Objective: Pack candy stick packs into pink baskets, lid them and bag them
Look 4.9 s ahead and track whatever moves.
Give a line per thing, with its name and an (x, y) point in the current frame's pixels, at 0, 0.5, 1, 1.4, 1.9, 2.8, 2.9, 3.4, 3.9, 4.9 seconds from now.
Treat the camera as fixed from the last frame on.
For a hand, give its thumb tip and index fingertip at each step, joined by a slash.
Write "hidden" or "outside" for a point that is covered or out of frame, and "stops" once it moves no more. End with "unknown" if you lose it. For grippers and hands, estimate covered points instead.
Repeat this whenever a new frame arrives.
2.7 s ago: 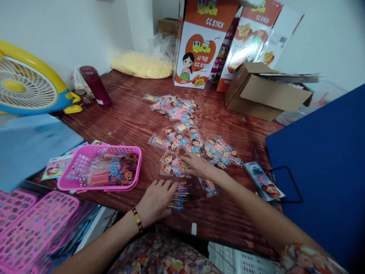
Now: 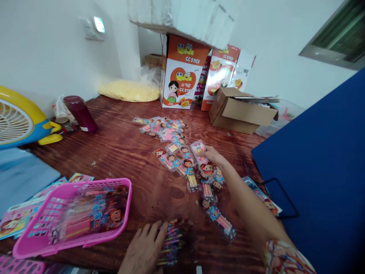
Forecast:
pink candy stick pack: (200, 153) (219, 161) stops
left hand: (155, 266)/(166, 224) (151, 258)/(165, 224) (152, 265)/(166, 224) (153, 267)/(167, 224) (154, 266)/(167, 224) (149, 270)/(166, 226) (149, 269)/(166, 226) (148, 267)/(166, 225) (156, 262)/(165, 224) (160, 265)/(162, 229)
right hand: (196, 157)/(196, 154) (191, 171)/(193, 169) unknown

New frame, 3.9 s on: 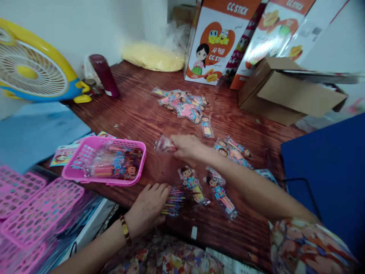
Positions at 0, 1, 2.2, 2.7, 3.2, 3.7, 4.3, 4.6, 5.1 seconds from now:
pink plastic basket: (106, 161) (106, 161) (106, 161) (110, 158) (129, 172) (132, 171) (135, 169) (134, 169) (127, 166)
stack of candy stick packs: (173, 201) (173, 198) (165, 190) (172, 170) (139, 162) (133, 168) (139, 167) (134, 166) (129, 165)
left hand: (160, 213)/(171, 189) (162, 216)/(168, 191) (111, 151)/(113, 136) (89, 155)/(91, 140) (122, 190)/(113, 175) (117, 188)/(108, 179) (131, 172)/(128, 165) (125, 183)/(122, 178) (133, 183)/(134, 168)
right hand: (174, 151)/(173, 145) (165, 195)/(163, 183) (170, 204)/(163, 176) (174, 187)/(175, 159) (127, 182)/(145, 153) (111, 173)/(131, 147) (142, 167)/(140, 150) (152, 160)/(148, 149) (148, 168)/(142, 158)

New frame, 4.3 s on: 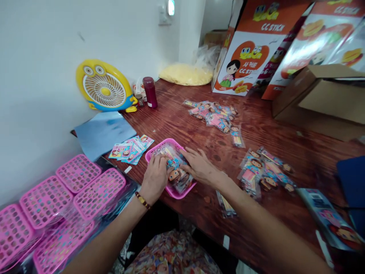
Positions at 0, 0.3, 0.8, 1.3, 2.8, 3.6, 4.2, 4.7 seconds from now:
pink plastic basket: (172, 168) (173, 168) (164, 165) (164, 164) (163, 165) (171, 136) stops
stack of candy stick packs: (174, 167) (170, 166) (166, 165) (167, 164) (166, 166) (173, 134) stops
stack of candy stick packs: hidden hidden hidden hidden hidden hidden (220, 184) (211, 175)
yellow candy stick pack: (226, 202) (226, 202) (226, 202) (226, 202) (226, 202) (227, 182) hidden hidden
pink candy stick pack: (260, 211) (260, 211) (260, 211) (260, 211) (260, 211) (259, 211) (226, 187) hidden
pink candy stick pack: hidden hidden hidden hidden hidden (265, 172) (265, 172) (253, 169)
left hand: (172, 169)/(169, 164) (168, 178)/(165, 173) (172, 180)/(173, 167) (169, 180)/(170, 169) (174, 168)/(178, 159) (209, 181)/(206, 172) (216, 179)/(212, 176) (212, 179)/(206, 175)
right hand: (180, 167)/(178, 152) (192, 161)/(187, 152) (185, 168)/(179, 160) (189, 168)/(185, 170) (201, 178)/(197, 170) (262, 216)/(265, 214) (226, 189)/(227, 193) (251, 170)/(244, 162)

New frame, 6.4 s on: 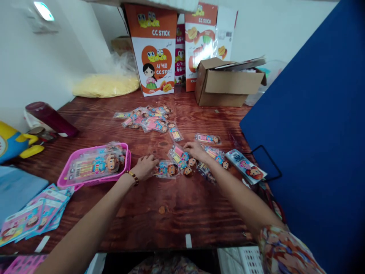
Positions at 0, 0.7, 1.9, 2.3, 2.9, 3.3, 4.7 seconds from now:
stack of candy stick packs: (164, 170) (166, 193) (164, 187) (161, 190) (157, 190) (156, 192) (155, 198)
pink candy stick pack: (182, 155) (169, 159) hidden hidden hidden hidden hidden
left hand: (155, 169)/(158, 166) (153, 193)/(159, 189) (152, 194)/(159, 188) (148, 195)/(157, 186) (147, 198)/(153, 191) (146, 199)/(152, 192) (144, 204)/(153, 196)
right hand: (184, 150)/(183, 151) (172, 164)/(171, 158) (202, 163)/(207, 155) (184, 163)/(185, 159) (184, 159)/(185, 154) (184, 159)/(188, 155) (192, 168)/(185, 166)

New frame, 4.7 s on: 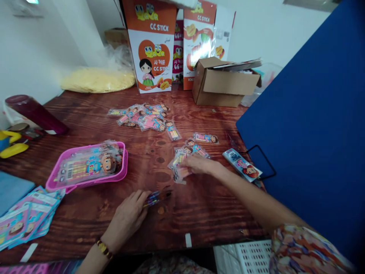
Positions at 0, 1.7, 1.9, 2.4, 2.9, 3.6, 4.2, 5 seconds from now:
pink plastic basket: (88, 167) (88, 167) (88, 167) (88, 167) (88, 167) (88, 167) (88, 167) (141, 179)
stack of candy stick packs: (154, 199) (152, 200) (154, 201) (151, 201) (152, 198) (146, 198) (158, 177) (150, 173)
pink candy stick pack: (205, 138) (205, 138) (205, 138) (204, 138) (155, 165) hidden hidden hidden
left hand: (142, 205)/(151, 197) (144, 205)/(151, 197) (143, 206)/(151, 197) (141, 207)/(149, 199) (142, 207)/(144, 203) (147, 203)/(134, 179) (38, 183)/(25, 171) (131, 194)/(116, 180)
right hand: (191, 168)/(184, 166) (184, 168)/(179, 166) (194, 161)/(188, 154) (204, 143)/(203, 135) (161, 168)/(161, 162) (152, 204)/(145, 191) (149, 184)/(149, 172) (134, 175)/(144, 158)

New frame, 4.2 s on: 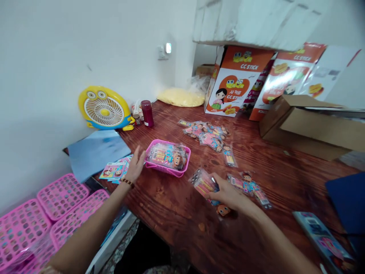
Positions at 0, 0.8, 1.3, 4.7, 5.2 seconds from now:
pink plastic basket: (168, 158) (198, 186) (208, 191) stops
left hand: (145, 153)/(141, 144) (191, 194)/(184, 176) (201, 198)/(199, 178) unknown
right hand: (206, 195)/(207, 184) (203, 180)/(211, 170) (200, 179)/(205, 168) unknown

